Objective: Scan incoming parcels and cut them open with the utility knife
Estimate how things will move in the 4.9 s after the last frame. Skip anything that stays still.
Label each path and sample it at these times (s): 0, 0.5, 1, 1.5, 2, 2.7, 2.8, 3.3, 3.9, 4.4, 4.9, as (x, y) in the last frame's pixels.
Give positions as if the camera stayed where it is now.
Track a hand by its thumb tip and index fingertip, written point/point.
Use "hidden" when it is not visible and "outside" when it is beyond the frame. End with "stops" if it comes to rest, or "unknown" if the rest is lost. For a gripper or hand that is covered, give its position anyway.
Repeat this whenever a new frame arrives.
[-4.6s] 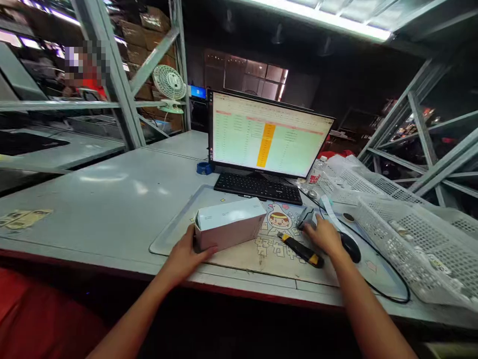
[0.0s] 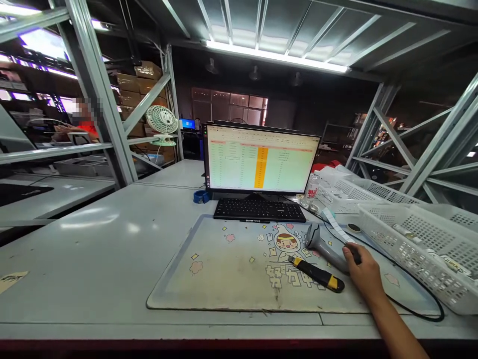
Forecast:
gray barcode scanner: (324, 248) (324, 248) (322, 245) (334, 252) (321, 244) (332, 251) stops
black and yellow utility knife: (317, 274) (317, 274) (317, 274) (317, 274) (317, 274) (317, 274) (317, 274) (317, 274) (307, 266) (305, 275) (310, 290)
black computer mouse: (353, 254) (365, 261) stops
taped brown cardboard box: hidden hidden (232, 249) (259, 246) (243, 250) (223, 255) (223, 255) (226, 254) (235, 265) (233, 266) (233, 259)
right hand: (344, 249)/(345, 246) (339, 253)/(336, 246) (322, 254)/(324, 241) (331, 267)/(332, 263) (321, 257)/(320, 251) (294, 214)/(297, 209) (287, 215)/(290, 210) (280, 222)/(283, 221) (292, 241)/(287, 246) (285, 244)/(275, 244) (294, 253)/(283, 250)

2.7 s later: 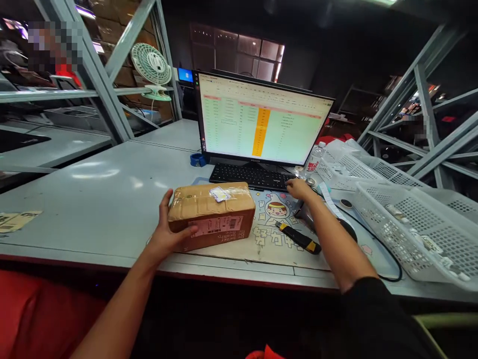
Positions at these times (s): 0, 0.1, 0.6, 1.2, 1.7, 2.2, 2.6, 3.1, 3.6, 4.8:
black and yellow utility knife: (298, 237) (298, 237) (298, 237) (289, 232) (285, 239) (287, 250) (300, 252) (305, 269) (306, 271) hidden
taped brown cardboard box: (212, 214) (213, 215) (216, 214) (224, 223) (222, 224) (221, 219) (242, 231) (236, 234) (234, 234) (239, 235)
left hand: (199, 224)/(174, 191) (201, 228)/(184, 203) (201, 229)/(189, 207) (206, 242)/(203, 218) (205, 242)/(202, 216) (211, 241)/(185, 212) (214, 294)/(212, 263) (212, 248)/(220, 219) (218, 252)/(219, 225) (217, 252)/(220, 209)
right hand: (287, 185)/(292, 181) (281, 186)/(285, 181) (273, 192)/(276, 190) (278, 209)/(274, 214) (271, 212)/(261, 210) (277, 220)/(269, 216) (287, 227)/(283, 221) (287, 237)/(289, 243) (280, 234)/(285, 241) (305, 227)/(290, 216)

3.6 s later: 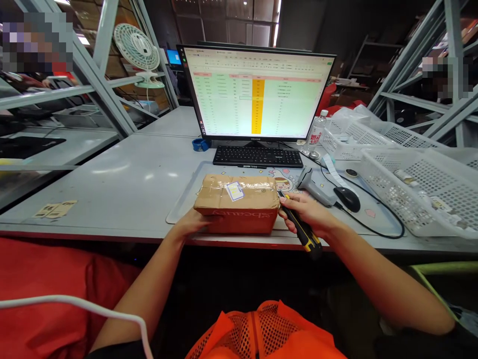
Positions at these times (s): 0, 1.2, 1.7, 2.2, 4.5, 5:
black and yellow utility knife: (301, 226) hidden hidden (300, 206) stops
taped brown cardboard box: (238, 204) (241, 204) (240, 205) (241, 204) (378, 291) hidden
left hand: (224, 219)/(224, 199) (223, 219)/(223, 185) (251, 212)/(241, 191) (247, 206)/(240, 199) unknown
right hand: (277, 198)/(283, 205) (303, 193)/(290, 186) (285, 200)/(283, 190) (249, 178)/(250, 178) outside/(474, 279) unknown

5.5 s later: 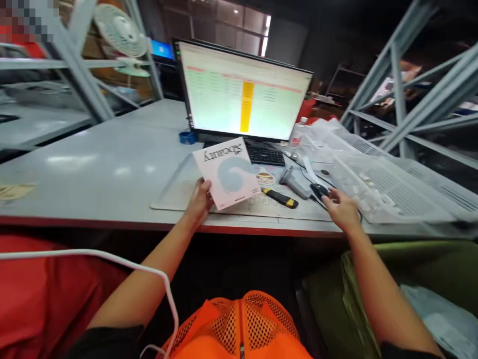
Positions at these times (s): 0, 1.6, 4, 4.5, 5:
gray barcode scanner: (294, 182) hidden (291, 177) (291, 177) (285, 175)
pink and blue Sheauty product box: (227, 174) (200, 179) hidden hidden hidden
left hand: (208, 181)/(209, 179) (196, 174)/(178, 151) unknown

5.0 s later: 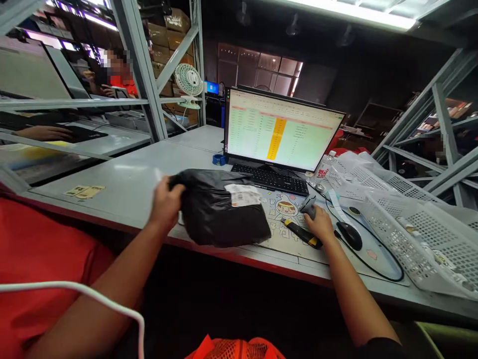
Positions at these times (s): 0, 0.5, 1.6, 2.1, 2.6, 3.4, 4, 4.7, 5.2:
gray barcode scanner: (309, 208) (311, 213) (311, 213) (309, 208) (283, 222) (310, 203) (314, 211) stops
black plastic mailer bag: hidden (241, 226) (232, 226) (236, 226) (236, 228) (236, 231) (234, 231) (235, 231) (238, 209)
right hand: (306, 214)/(311, 206) (289, 203)/(286, 199) (254, 246)/(257, 213) (310, 220)/(315, 213) (301, 235)/(299, 233) (306, 199)/(313, 198) (281, 190)/(287, 183) (283, 175)/(285, 170) unknown

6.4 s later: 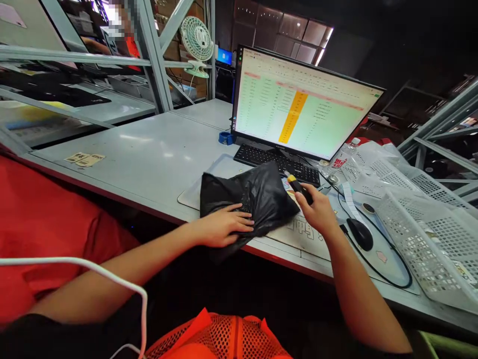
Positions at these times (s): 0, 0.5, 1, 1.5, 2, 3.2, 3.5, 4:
black and yellow utility knife: (301, 190) (256, 209) (305, 215) (316, 226) (326, 235) stops
black plastic mailer bag: (246, 206) (244, 212) (250, 209) (251, 208) (243, 203) (234, 247) (222, 247) hidden
cream item in frosted plastic bag: hidden hidden hidden hidden (247, 206) (274, 244) (256, 219) (237, 192)
left hand: (240, 239)/(254, 234) (235, 203)/(236, 204) (235, 202)/(233, 209) (256, 204)/(251, 196) (235, 168)/(233, 166) (263, 249)/(254, 246) unknown
right hand: (295, 195)/(295, 187) (254, 214)/(251, 203) (293, 218)/(296, 209) (307, 222)/(308, 214) (239, 232)/(245, 236) (290, 214)/(276, 206) (270, 241)/(271, 224) unknown

